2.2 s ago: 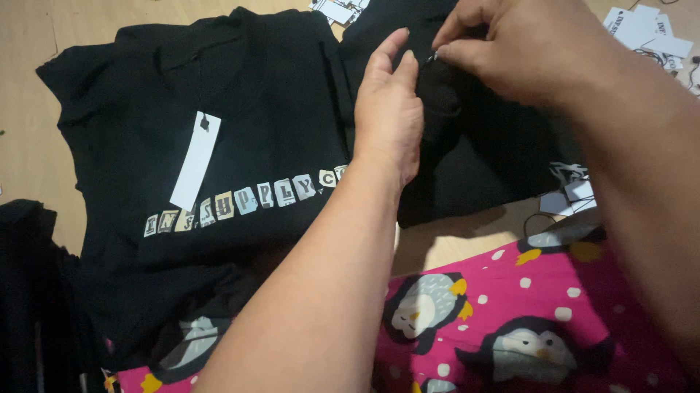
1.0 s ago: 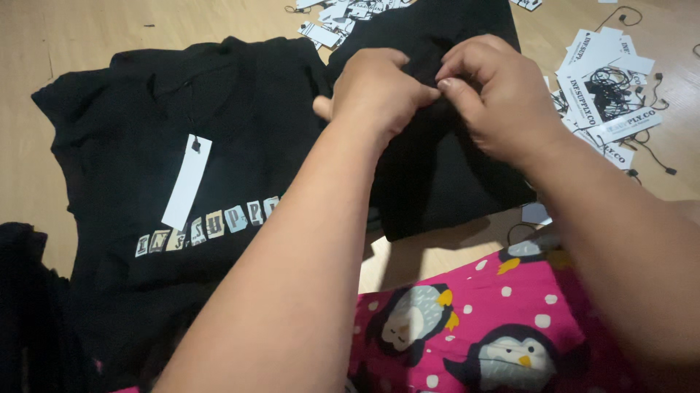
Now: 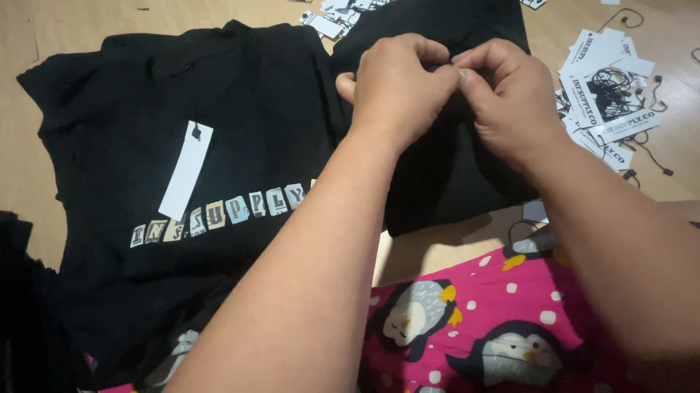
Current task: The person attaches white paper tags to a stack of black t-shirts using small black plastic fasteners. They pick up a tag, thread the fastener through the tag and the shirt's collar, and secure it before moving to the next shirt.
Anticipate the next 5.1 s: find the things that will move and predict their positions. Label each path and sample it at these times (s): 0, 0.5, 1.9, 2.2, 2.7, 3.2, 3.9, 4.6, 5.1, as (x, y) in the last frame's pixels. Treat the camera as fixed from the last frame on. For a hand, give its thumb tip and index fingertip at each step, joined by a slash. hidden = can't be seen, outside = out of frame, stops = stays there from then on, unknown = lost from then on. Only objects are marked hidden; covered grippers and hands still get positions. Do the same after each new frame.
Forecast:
left hand: (458, 63)/(453, 63) (447, 68)/(450, 59) (436, 63)/(433, 35) (435, 64)/(429, 36) (433, 66)/(421, 33) (432, 64)/(424, 31) (430, 69)/(382, 12) (436, 73)/(380, 10) (437, 72)/(388, 14)
right hand: (466, 74)/(457, 71) (463, 74)/(456, 71) (453, 60)/(446, 61) (451, 60)/(446, 61) (449, 62)/(446, 62) (446, 64)/(442, 59) (455, 51)/(450, 48) (456, 55)/(453, 51) (455, 56)/(451, 55)

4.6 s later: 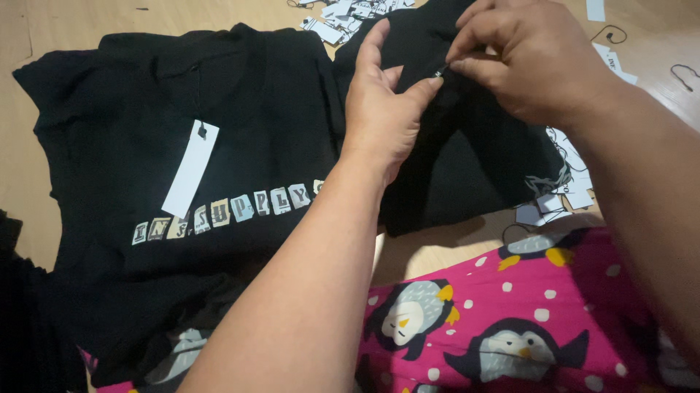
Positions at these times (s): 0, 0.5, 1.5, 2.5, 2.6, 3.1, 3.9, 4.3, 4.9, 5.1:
left hand: (438, 82)/(386, 20) (440, 80)/(393, 24) (430, 68)/(404, 25) (427, 61)/(420, 37) (424, 61)/(418, 36) (428, 65)/(423, 41) (438, 63)/(413, 28) (435, 68)/(413, 35) (429, 71)/(414, 42) (434, 75)/(415, 39)
right hand: (457, 65)/(454, 61) (456, 66)/(453, 65) (458, 60)/(455, 56) (459, 64)/(453, 68) (459, 59)/(453, 59) (445, 65)/(442, 61) (444, 64)/(444, 64) (444, 69)/(439, 70) (451, 71)/(449, 80) (453, 70)/(447, 78)

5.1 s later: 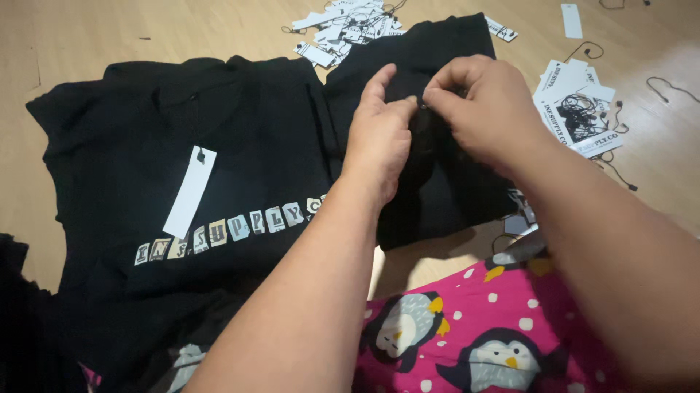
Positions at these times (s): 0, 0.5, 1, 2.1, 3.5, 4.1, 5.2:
left hand: (415, 99)/(398, 65) (419, 100)/(395, 54) (424, 98)/(391, 56) (435, 96)/(416, 68) (423, 102)/(413, 66) (408, 104)/(410, 73) (420, 94)/(406, 70)
right hand: (432, 94)/(428, 101) (442, 90)/(432, 90) (453, 88)/(448, 90) (457, 88)/(451, 89) (437, 97)/(434, 89) (434, 94)/(422, 76) (433, 100)/(436, 98)

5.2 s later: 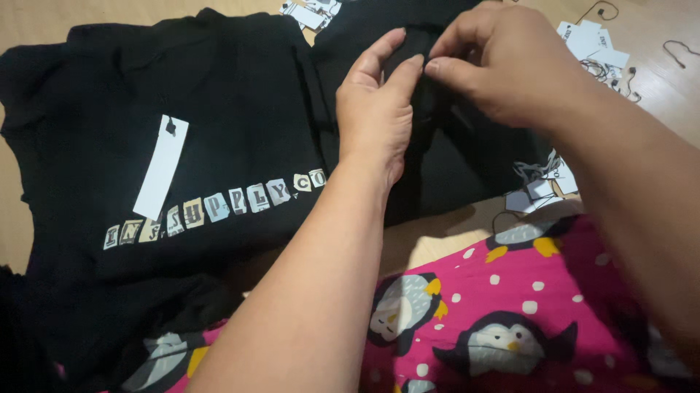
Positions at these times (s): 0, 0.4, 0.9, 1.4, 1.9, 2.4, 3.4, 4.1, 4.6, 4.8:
black t-shirt: (429, 116) (432, 113) (428, 114) (430, 114) (432, 117) (433, 117) (428, 117) (411, 80) stops
white paper tag with black fastener: hidden hidden hidden hidden hidden hidden hidden hidden (486, 191) (488, 208)
left hand: (420, 59)/(404, 32) (419, 63)/(405, 37) (411, 51)/(410, 39) (420, 63)/(401, 34) (423, 74)/(426, 64) (422, 69)/(422, 61) (401, 55)/(399, 69) (370, 17)/(379, 27) (418, 118)/(424, 119) (420, 118)/(430, 109)
right hand: (434, 67)/(437, 65) (420, 59)/(425, 61) (426, 57)/(423, 61) (429, 54)/(429, 66) (428, 61)/(435, 73) (433, 59)/(427, 55) (422, 57)/(418, 61) (436, 71)/(433, 67) (435, 106)/(439, 97) (447, 113)/(448, 97)

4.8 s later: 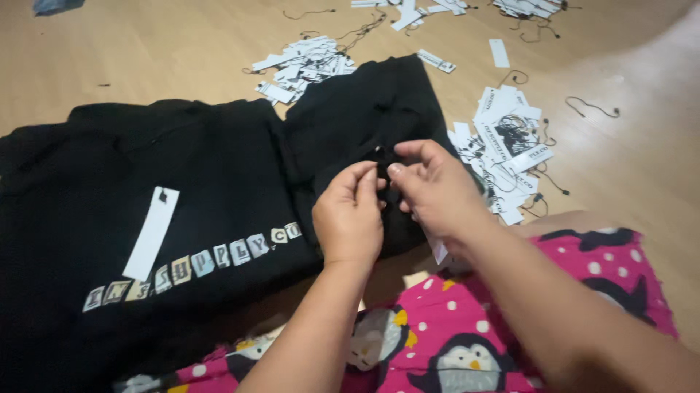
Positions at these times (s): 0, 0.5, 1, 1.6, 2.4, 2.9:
white paper tag with black fastener: (435, 242) (418, 229) (415, 239) (391, 237) (377, 247) (383, 241)
left hand: (370, 174)/(378, 167) (381, 155)/(378, 139) (374, 157)/(371, 143) (369, 172)/(374, 162) (343, 220)/(347, 208) (352, 212)/(353, 201)
right hand: (391, 169)/(393, 155) (383, 173)/(389, 164) (373, 177)/(375, 175) (357, 185)/(369, 177) (359, 200)/(366, 204) (355, 201)/(369, 200)

